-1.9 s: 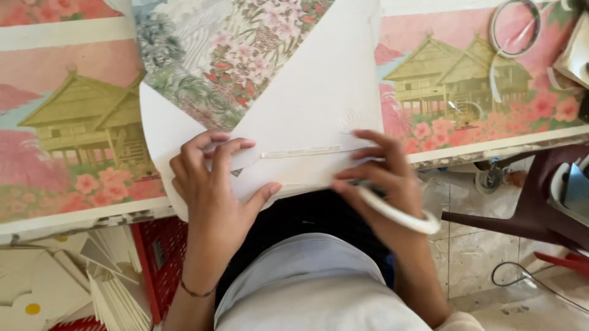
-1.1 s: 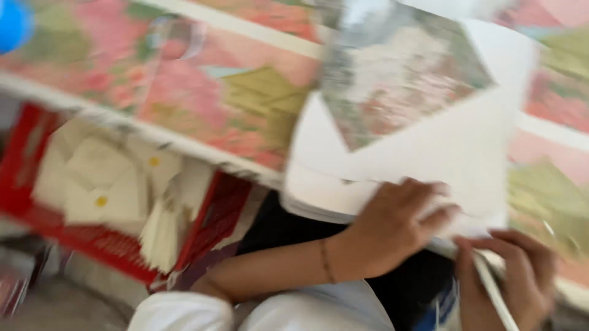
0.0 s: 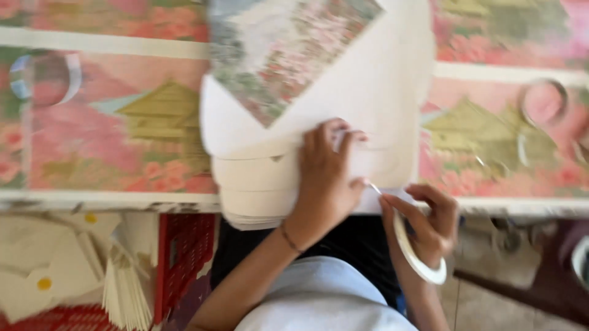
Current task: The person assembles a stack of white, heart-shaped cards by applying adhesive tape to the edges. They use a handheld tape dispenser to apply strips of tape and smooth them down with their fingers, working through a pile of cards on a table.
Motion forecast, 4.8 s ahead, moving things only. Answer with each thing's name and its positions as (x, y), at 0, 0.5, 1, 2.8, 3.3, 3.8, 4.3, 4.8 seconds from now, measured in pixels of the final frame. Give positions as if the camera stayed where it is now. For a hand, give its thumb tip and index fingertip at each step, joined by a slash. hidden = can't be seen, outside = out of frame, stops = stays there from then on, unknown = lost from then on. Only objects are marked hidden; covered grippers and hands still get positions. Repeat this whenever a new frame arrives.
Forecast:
thin white tape roll: (419, 246) (425, 249) (441, 256) (334, 106) (354, 153) (418, 184) (472, 215) outside
black tape dispenser: hidden hidden hidden outside (187, 120) (337, 160) (366, 173) (397, 72)
left hand: (363, 182)/(363, 140) (366, 187)/(365, 141) (331, 170)/(331, 143) outside (162, 155)/(104, 112) (293, 186)/(291, 136) (328, 208)/(327, 126) (306, 82)/(335, 71)
right hand: (387, 199)/(389, 197) (392, 197)/(392, 198) (404, 204)/(406, 201) (316, 105)/(323, 87) (372, 110)/(344, 89) (437, 143)/(400, 122) (410, 227)/(462, 133) (412, 76)/outside

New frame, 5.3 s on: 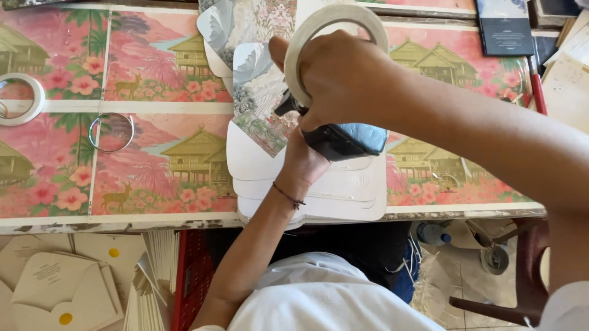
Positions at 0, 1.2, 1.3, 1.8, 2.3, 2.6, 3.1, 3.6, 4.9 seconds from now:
thin white tape roll: (336, 53) (369, 52) (364, 58) (382, 50) (398, 57) (416, 47) (444, 125) (434, 158) (452, 145)
black tape dispenser: (336, 129) (347, 134) (353, 141) (352, 134) (356, 137) (355, 115) (356, 106) (341, 124) (391, 119)
left hand: (315, 111)/(324, 107) (324, 114)/(340, 107) (347, 139)/(344, 126) (332, 121)/(356, 117) (317, 124)/(354, 121) (329, 134)/(348, 120) (313, 128)/(353, 116) (311, 113)/(346, 97) (334, 123)/(361, 108)
right hand: (302, 127)/(303, 64) (318, 127)/(345, 89) (320, 132)/(351, 94) (327, 128)/(367, 96) (331, 129)/(381, 98) (338, 121)/(358, 52) (371, 144)/(413, 79) (349, 165)/(394, 105) (410, 144)/(433, 105)

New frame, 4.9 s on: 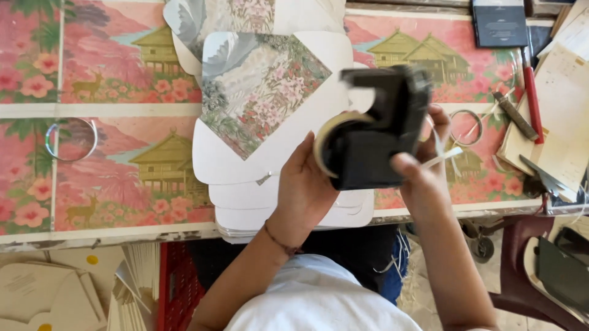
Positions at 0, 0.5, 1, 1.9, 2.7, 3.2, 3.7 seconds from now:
thin white tape roll: (440, 158) hidden hidden hidden hidden (469, 220) (433, 214)
black tape dispenser: (375, 129) (441, 165) (451, 174) (434, 184) (353, 164) (20, 99) hidden
left hand: (314, 133)/(343, 116) (356, 190)/(381, 167) (397, 217)/(403, 210) (341, 236)/(382, 229) (345, 217)/(293, 150) (71, 112)/outside (13, 105)/(17, 125)
right hand: (396, 157)/(421, 113) (419, 156)/(421, 118) (388, 167)/(382, 144) (425, 170)/(394, 139) (345, 215)/(365, 148) (463, 172)/(464, 157) (396, 173)/(422, 152)

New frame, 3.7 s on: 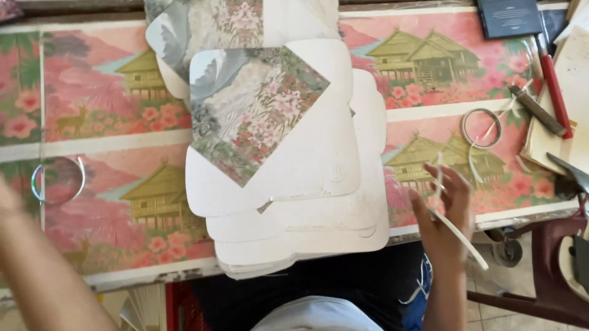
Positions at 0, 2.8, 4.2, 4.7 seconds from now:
thin white tape roll: (458, 239) hidden (459, 242) (449, 249)
fanned bunch of white floral-print cards: (274, 127) (538, 165) (274, 146) (261, 138)
left hand: outside/(3, 173) (419, 215)/(415, 194) (228, 196)/(208, 162) (216, 182)/(191, 152)
right hand: (410, 193)/(438, 168) (583, 253)/(579, 255) (421, 217)/(438, 179) (407, 231)/(415, 197)

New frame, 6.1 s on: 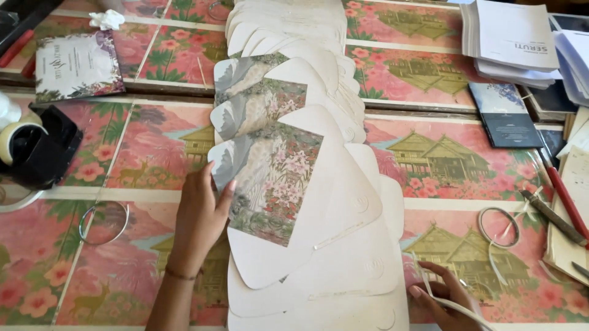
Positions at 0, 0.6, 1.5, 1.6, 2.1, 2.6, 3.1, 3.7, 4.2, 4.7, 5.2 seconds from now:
thin white tape roll: (462, 313) (462, 294) (345, 51) (347, 48) (347, 50) (439, 262) outside outside outside outside (494, 329)
left hand: (234, 186)/(214, 163) (249, 177)/(233, 155) (252, 176)/(236, 156) (252, 176)/(236, 156) (252, 176)/(236, 156) (253, 176)/(241, 159) (251, 178)/(242, 161) outside outside (337, 324)/(343, 326) (379, 188)/(388, 166)
right hand: (415, 290)/(420, 264) (418, 276)/(420, 250) (299, 52)/(333, 43) (299, 52)/(334, 40) (300, 54)/(336, 32) (361, 266)/(364, 194) (418, 317)/(416, 306) outside outside (371, 317)/(360, 306) (474, 295)/(457, 297)

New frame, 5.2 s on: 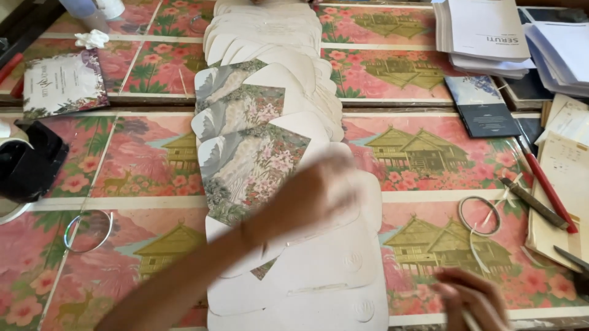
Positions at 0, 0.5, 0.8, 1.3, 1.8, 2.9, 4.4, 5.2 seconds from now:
thin white tape roll: (469, 320) outside outside outside outside outside outside outside
left hand: (350, 185)/(358, 164) (313, 44)/(309, 6) (319, 111)/(322, 77) (273, 268)/(280, 244) (254, 301)/(258, 268) outside outside outside
right hand: (449, 287)/(433, 291) (480, 307)/(482, 308) (486, 324)/(482, 320) (416, 316)/(420, 318) outside outside outside outside

